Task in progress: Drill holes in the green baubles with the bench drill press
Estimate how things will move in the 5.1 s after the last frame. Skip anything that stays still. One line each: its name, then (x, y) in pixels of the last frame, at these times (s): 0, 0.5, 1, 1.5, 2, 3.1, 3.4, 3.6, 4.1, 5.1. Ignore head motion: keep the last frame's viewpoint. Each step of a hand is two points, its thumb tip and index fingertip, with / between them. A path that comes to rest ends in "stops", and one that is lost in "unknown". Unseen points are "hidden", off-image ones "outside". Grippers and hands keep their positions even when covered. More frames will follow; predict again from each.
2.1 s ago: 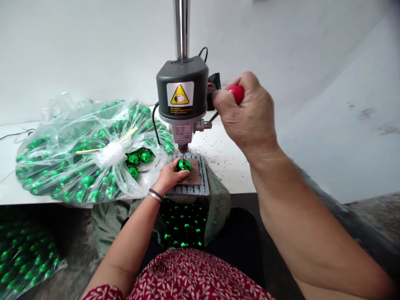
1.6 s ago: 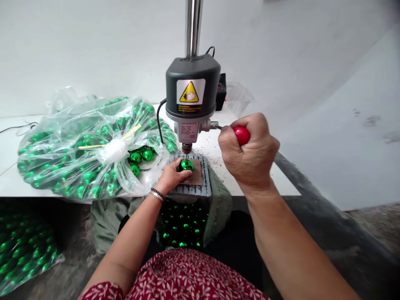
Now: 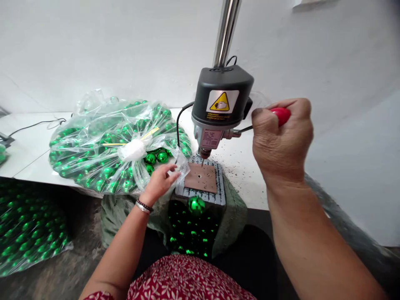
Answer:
drill press lever with red knob: (279, 116) (279, 117) (278, 115) (278, 115) (277, 116) (277, 91) (279, 106) (279, 121) (269, 146) (278, 123)
shiny green bauble: (149, 169) (158, 167) (189, 171) (193, 169) (195, 168) (201, 172) stops
left hand: (177, 174)/(177, 168) (161, 172)/(159, 162) (188, 168)/(189, 165) (190, 161)/(191, 161) (198, 171)/(191, 163) (204, 179)/(201, 164) (205, 179)/(202, 165) (204, 179)/(201, 164) (205, 180)/(203, 166) (205, 180)/(202, 168)
right hand: (256, 112)/(267, 115) (256, 111)/(267, 115) (259, 108)/(265, 114) (257, 108)/(265, 114) (257, 107)/(265, 114) (258, 88)/(274, 96) (257, 102)/(272, 107) (260, 114)/(270, 121) (254, 137)/(260, 143) (258, 117)/(263, 124)

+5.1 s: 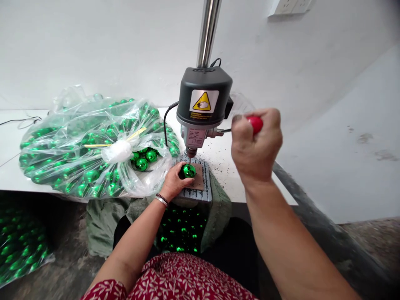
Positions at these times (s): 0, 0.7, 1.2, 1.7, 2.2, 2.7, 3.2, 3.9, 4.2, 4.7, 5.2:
drill press lever with red knob: (254, 124) (255, 108) (255, 108) (255, 107) (252, 90) (253, 90) (256, 119) (245, 151) (241, 158) (254, 108) (256, 106)
shiny green bauble: hidden (140, 163) (166, 164) (183, 173) (189, 167) (194, 169) (191, 170) (191, 172) (189, 172) (187, 173) (179, 233)
left hand: (192, 179)/(190, 167) (147, 165)/(142, 157) (165, 163)/(166, 160) (182, 171)/(181, 167) (188, 170)/(181, 164) (192, 177)/(187, 163) (193, 178)/(188, 165) (193, 178)/(188, 165) (193, 178)/(186, 165) (191, 179)/(189, 168) (148, 164)/(146, 159)
right hand: (236, 118)/(242, 124) (237, 102)/(244, 108) (237, 103)/(245, 109) (237, 102)/(247, 108) (238, 83)/(248, 95) (239, 84)/(251, 95) (241, 113)/(251, 120) (233, 143)/(236, 149) (228, 151)/(232, 151) (237, 104)/(244, 115) (238, 102)/(244, 108)

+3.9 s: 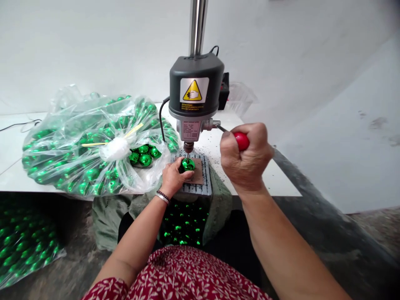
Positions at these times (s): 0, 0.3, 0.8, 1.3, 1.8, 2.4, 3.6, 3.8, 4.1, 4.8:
drill press lever with red knob: (241, 141) (237, 149) (249, 94) (251, 93) (251, 93) (250, 92) (250, 109) (249, 115) (245, 129) (237, 149)
shiny green bauble: (188, 166) (186, 166) (184, 167) (176, 227) hidden hidden hidden hidden hidden hidden
shiny green bauble: hidden hidden hidden (146, 160) (150, 157) (179, 167) (188, 166) stops
left hand: (192, 172)/(187, 160) (192, 172)/(185, 159) (190, 173)/(187, 163) (147, 160)/(145, 155) (155, 161)/(147, 152) (183, 172)/(179, 161) (192, 173)/(189, 159) stops
right hand: (227, 134)/(231, 139) (223, 142)/(227, 142) (230, 91)/(238, 102) (232, 89)/(239, 95) (231, 88)/(240, 97) (231, 83)/(238, 94) (232, 100)/(239, 109) (231, 109)/(240, 114) (230, 123)/(236, 129) (223, 145)/(227, 146)

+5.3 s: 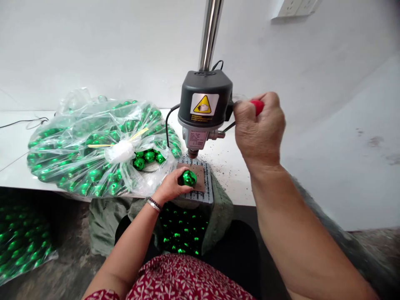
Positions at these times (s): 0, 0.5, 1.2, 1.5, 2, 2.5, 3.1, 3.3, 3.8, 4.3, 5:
drill press lever with red knob: (256, 107) (263, 109) (261, 108) (257, 108) (247, 107) (246, 107) (253, 126) (250, 142) (246, 153) (239, 164) (245, 88)
shiny green bauble: (160, 157) (159, 156) (156, 162) (170, 171) (181, 173) (188, 170) (190, 171) (190, 171) (190, 172) (191, 172) (185, 208)
left hand: (191, 189)/(192, 170) (156, 160)/(160, 153) (154, 160)/(156, 154) (176, 174)/(172, 164) (183, 176)/(181, 165) (190, 175)/(188, 163) (194, 178)/(192, 164) (194, 179)/(193, 165) (194, 179)/(192, 165) (194, 179)/(192, 166) (180, 218)/(186, 195)
right hand: (239, 100)/(248, 109) (239, 102)/(246, 108) (238, 104)/(247, 109) (237, 103)/(247, 110) (238, 100)/(249, 107) (238, 99)/(249, 107) (241, 117)/(249, 125) (238, 133)/(244, 139) (234, 145)/(236, 150) (230, 152)/(234, 152) (239, 84)/(238, 96)

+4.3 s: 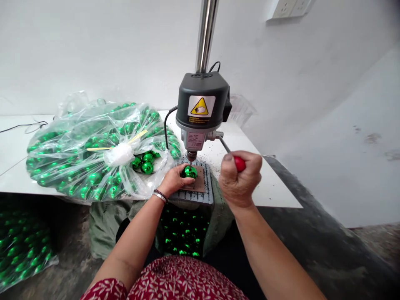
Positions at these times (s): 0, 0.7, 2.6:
drill press lever with red knob: (238, 164) (241, 89) (250, 90)
shiny green bauble: (191, 173) (185, 209) hidden
left hand: (193, 180)/(191, 167) (180, 221)/(186, 197) (145, 260)/(146, 264)
right hand: (228, 153)/(231, 153) (234, 86)/(234, 98) unknown

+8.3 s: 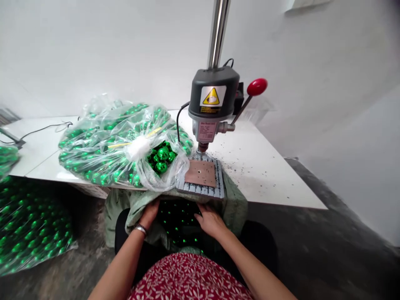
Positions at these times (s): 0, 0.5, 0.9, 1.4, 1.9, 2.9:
shiny green bauble: (163, 153) (163, 153) (166, 152) (197, 185) (190, 165) (198, 164)
left hand: (161, 201)/(160, 193) (163, 167)/(168, 160) (169, 158)/(164, 146) (199, 190)/(195, 177) (194, 168)/(190, 160) (200, 167)/(197, 160)
right hand: (195, 216)/(197, 207) (177, 219)/(179, 217) (206, 232)/(199, 231) (199, 190)/(200, 180) (211, 182)/(206, 174) (205, 164)/(199, 156)

